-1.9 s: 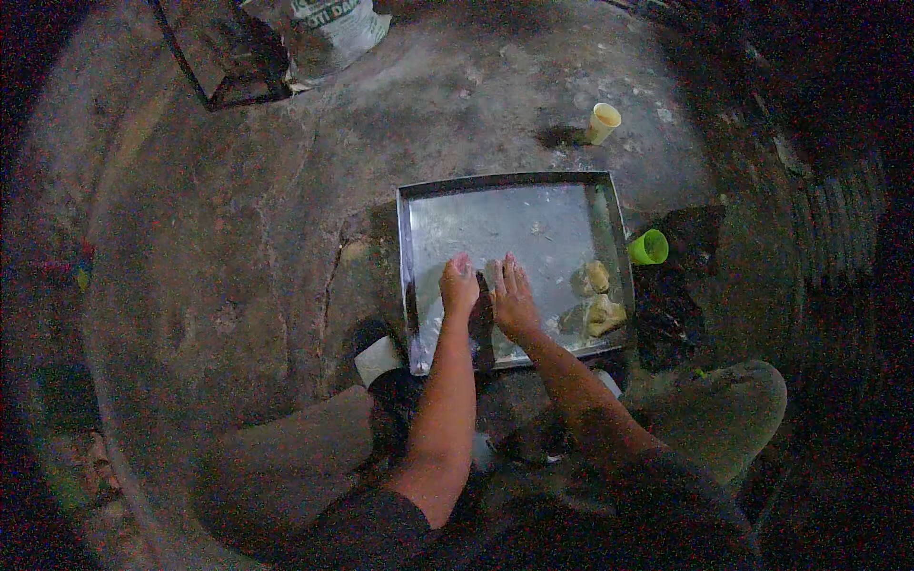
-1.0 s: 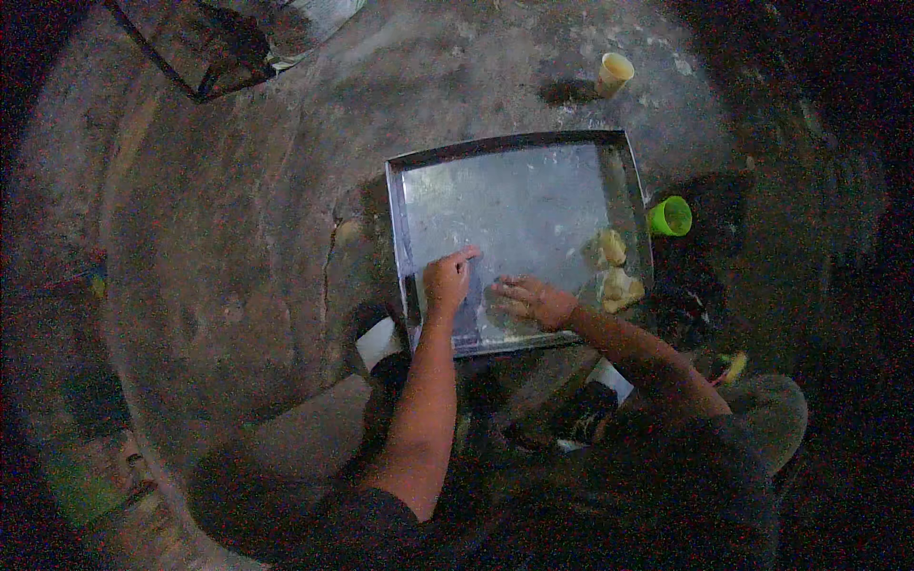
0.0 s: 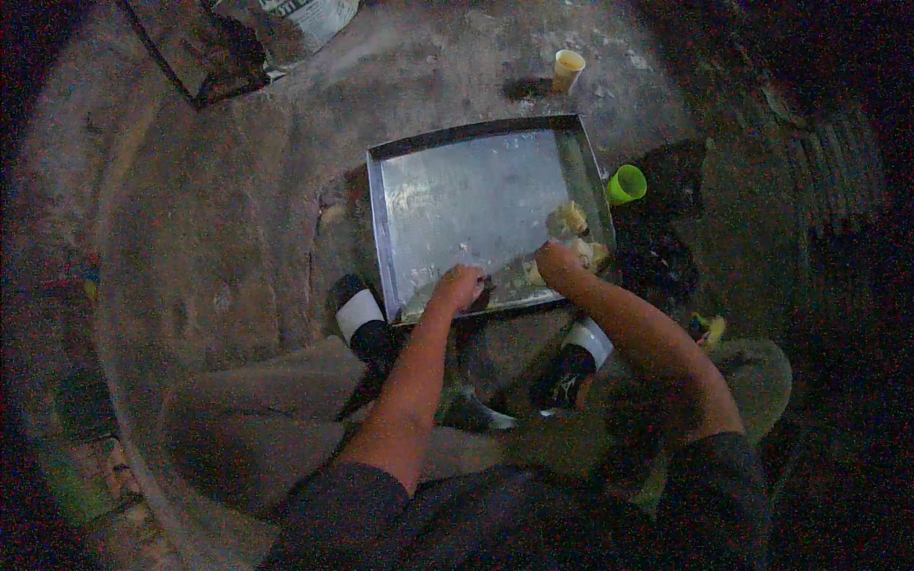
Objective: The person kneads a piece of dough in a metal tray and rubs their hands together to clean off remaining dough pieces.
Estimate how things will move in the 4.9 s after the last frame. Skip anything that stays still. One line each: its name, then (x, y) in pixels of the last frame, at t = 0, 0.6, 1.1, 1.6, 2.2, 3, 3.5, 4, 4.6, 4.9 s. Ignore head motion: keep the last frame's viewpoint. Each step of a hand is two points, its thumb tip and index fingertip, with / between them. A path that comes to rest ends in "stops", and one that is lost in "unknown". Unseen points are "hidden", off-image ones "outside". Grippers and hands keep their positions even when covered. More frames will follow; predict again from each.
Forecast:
small pale dough piece: (537, 273) (507, 289) (470, 292) (508, 274) (502, 273) (505, 280) (509, 236) (472, 261) (479, 286) (492, 264)
left hand: (478, 289)/(479, 281) (477, 278)/(478, 277) (443, 258)/(445, 250) (446, 272)/(448, 266) (474, 314)/(470, 304) (459, 272)/(460, 267) (439, 256)/(441, 252) (428, 262)/(426, 258) (443, 262)/(444, 252) (445, 256)/(442, 251)
right hand: (548, 268)/(547, 264) (514, 286)/(517, 273) (478, 285)/(478, 277) (510, 276)/(511, 270) (506, 273)/(510, 268) (512, 300)/(502, 278) (506, 251)/(501, 227) (476, 267)/(474, 260) (476, 302)/(472, 281) (494, 279)/(493, 263)

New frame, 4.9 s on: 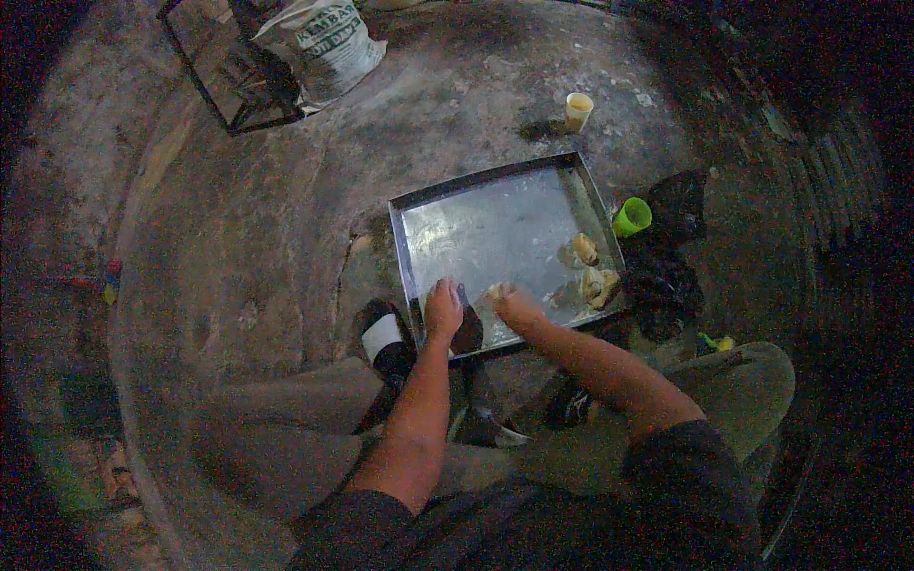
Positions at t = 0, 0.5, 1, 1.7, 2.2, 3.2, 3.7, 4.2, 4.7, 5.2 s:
small pale dough piece: (497, 293) (524, 297) (483, 319) (466, 273) (451, 317) (516, 248) (527, 228) (585, 234) (508, 259) (520, 240)
left hand: (454, 285)/(451, 279) (462, 287)/(460, 279) (443, 292)/(442, 282) (385, 246)/(400, 259) (430, 250)/(436, 252) (501, 221)/(511, 230) (534, 212)/(534, 208) (537, 201)/(560, 228) (493, 220)/(503, 240) (493, 208)/(527, 209)
right hand: (498, 306)/(498, 291) (522, 315)/(521, 304) (488, 335)/(477, 323) (467, 287)/(463, 275) (451, 324)/(448, 313) (525, 219)/(527, 209) (534, 214)/(539, 227) (595, 203)/(588, 199) (575, 217)/(583, 209) (591, 228)/(591, 223)

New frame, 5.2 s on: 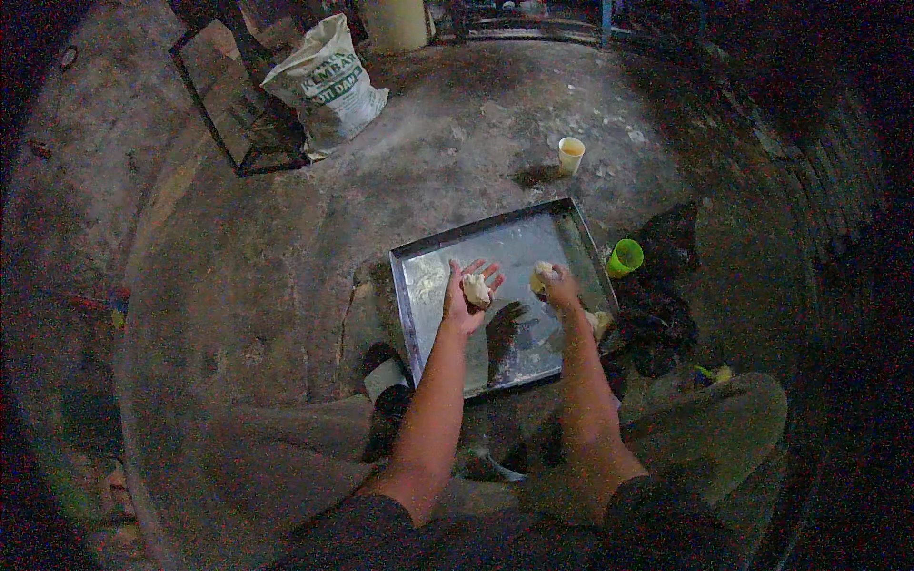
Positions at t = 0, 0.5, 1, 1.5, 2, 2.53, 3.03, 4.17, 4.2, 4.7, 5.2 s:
small pale dough piece: (476, 290) (486, 273) (483, 249) (450, 261) (459, 249) (467, 237) (538, 242) (526, 245) (527, 246) (518, 236) (467, 264)
rounded pale dough lump: (543, 278) (494, 265) hidden hidden hidden hidden hidden hidden hidden hidden hidden
left hand: (450, 262)/(482, 261) (462, 241)/(496, 237) (456, 225)/(485, 214) (419, 223)/(444, 200) (519, 224)/(522, 234) (442, 212)/(452, 231) (531, 235)/(526, 218) (511, 224)/(511, 208) (509, 225)/(510, 205) (490, 218)/(509, 217) (412, 209)/(436, 235)
right hand: (543, 274)/(543, 269) (503, 221)/(496, 250) (508, 206)/(501, 210) (458, 215)/(456, 236) (512, 226)/(534, 208) (498, 216)/(474, 224) (581, 229)/(545, 228) (570, 223)/(524, 220) (573, 220)/(530, 217) (548, 232)/(551, 196) (518, 242)/(480, 218)

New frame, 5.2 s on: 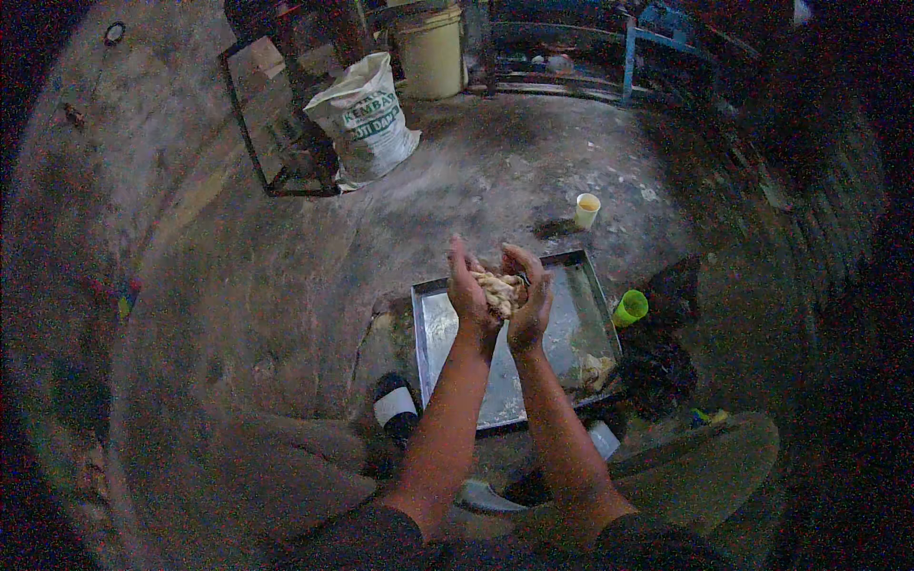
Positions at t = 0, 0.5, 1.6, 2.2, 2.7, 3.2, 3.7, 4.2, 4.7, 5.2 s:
small pale dough piece: (497, 291) (553, 280) (520, 279) (535, 294) (505, 294) (552, 284) (532, 293) (535, 302) (516, 315) (516, 321)
left hand: (453, 241)/(472, 266) (529, 258)/(548, 232) (511, 266)/(503, 246) (560, 301)/(543, 271) (481, 255)/(493, 264) (524, 265)/(570, 273) (529, 277)/(534, 270) (522, 273)/(523, 300) (488, 268)/(513, 282) (494, 281)/(484, 273)
right hand: (541, 271)/(511, 252) (597, 252)/(574, 264) (541, 264)/(513, 274) (556, 267)/(528, 270) (556, 268)/(527, 253) (575, 247)/(559, 269) (550, 259)/(558, 250) (549, 278)/(537, 289) (548, 268)/(515, 280) (532, 277)/(517, 307)

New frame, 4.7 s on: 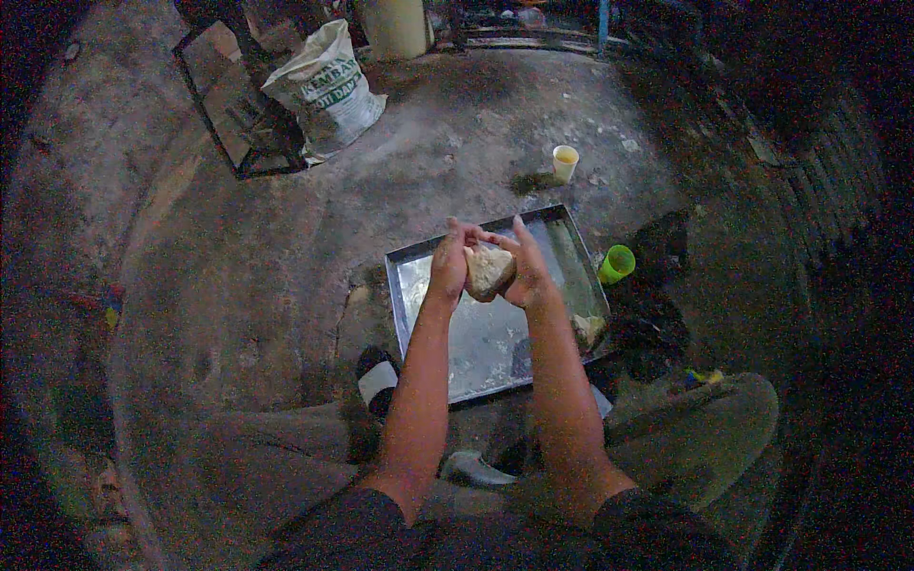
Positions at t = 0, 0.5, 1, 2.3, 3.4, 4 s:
small pale dough piece: (487, 271) (489, 279) (447, 303) (503, 313) (469, 281) (497, 287)
large irregular dough lump: (588, 330) (588, 330) (588, 330) (567, 294) (479, 315) hidden
left hand: (452, 221)/(482, 235) (460, 235)/(450, 229) (437, 283)/(448, 293) (502, 289)/(499, 298) (484, 270)/(477, 277) (475, 254)/(498, 268)
right hand: (519, 218)/(484, 234) (503, 229)/(490, 263) (487, 258)/(479, 273) (559, 297)/(577, 292) (488, 268)/(485, 271) (516, 251)/(513, 281)

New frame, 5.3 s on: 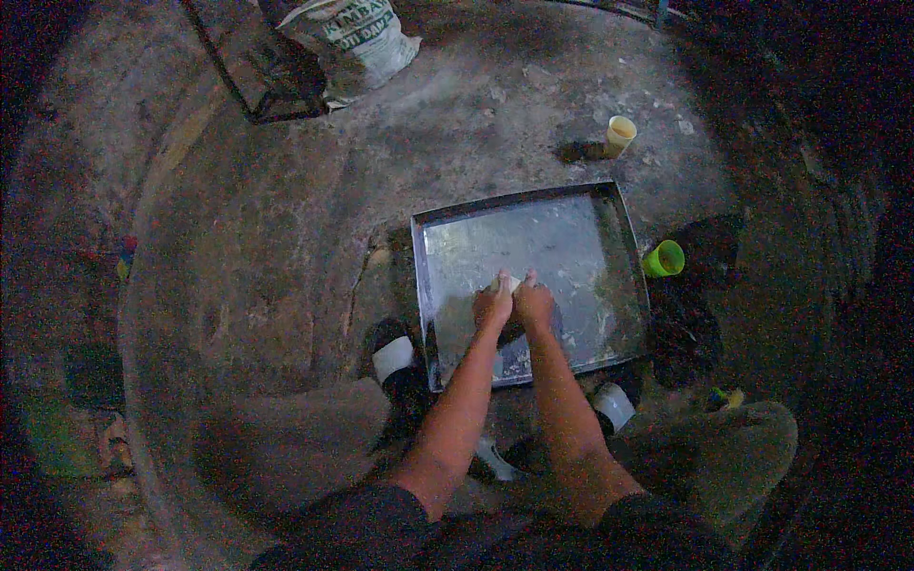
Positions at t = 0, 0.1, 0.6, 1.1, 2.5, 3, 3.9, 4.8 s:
small pale dough piece: (513, 287) (512, 287) (509, 308) (513, 300) (548, 305) (556, 281) (565, 271) (571, 304)
left hand: (501, 275)/(495, 295) (498, 273)/(491, 293) (499, 298)/(493, 303) (501, 297)/(489, 285) (548, 323)/(544, 290) (557, 293)/(538, 276) (557, 265)/(544, 241) (577, 351)/(548, 280)
right hand: (525, 279)/(531, 293) (526, 278)/(529, 297) (528, 277)/(531, 293) (533, 281)/(536, 288) (583, 291)/(549, 294) (590, 264)/(598, 267) (597, 238)/(556, 238) (595, 280)/(577, 273)

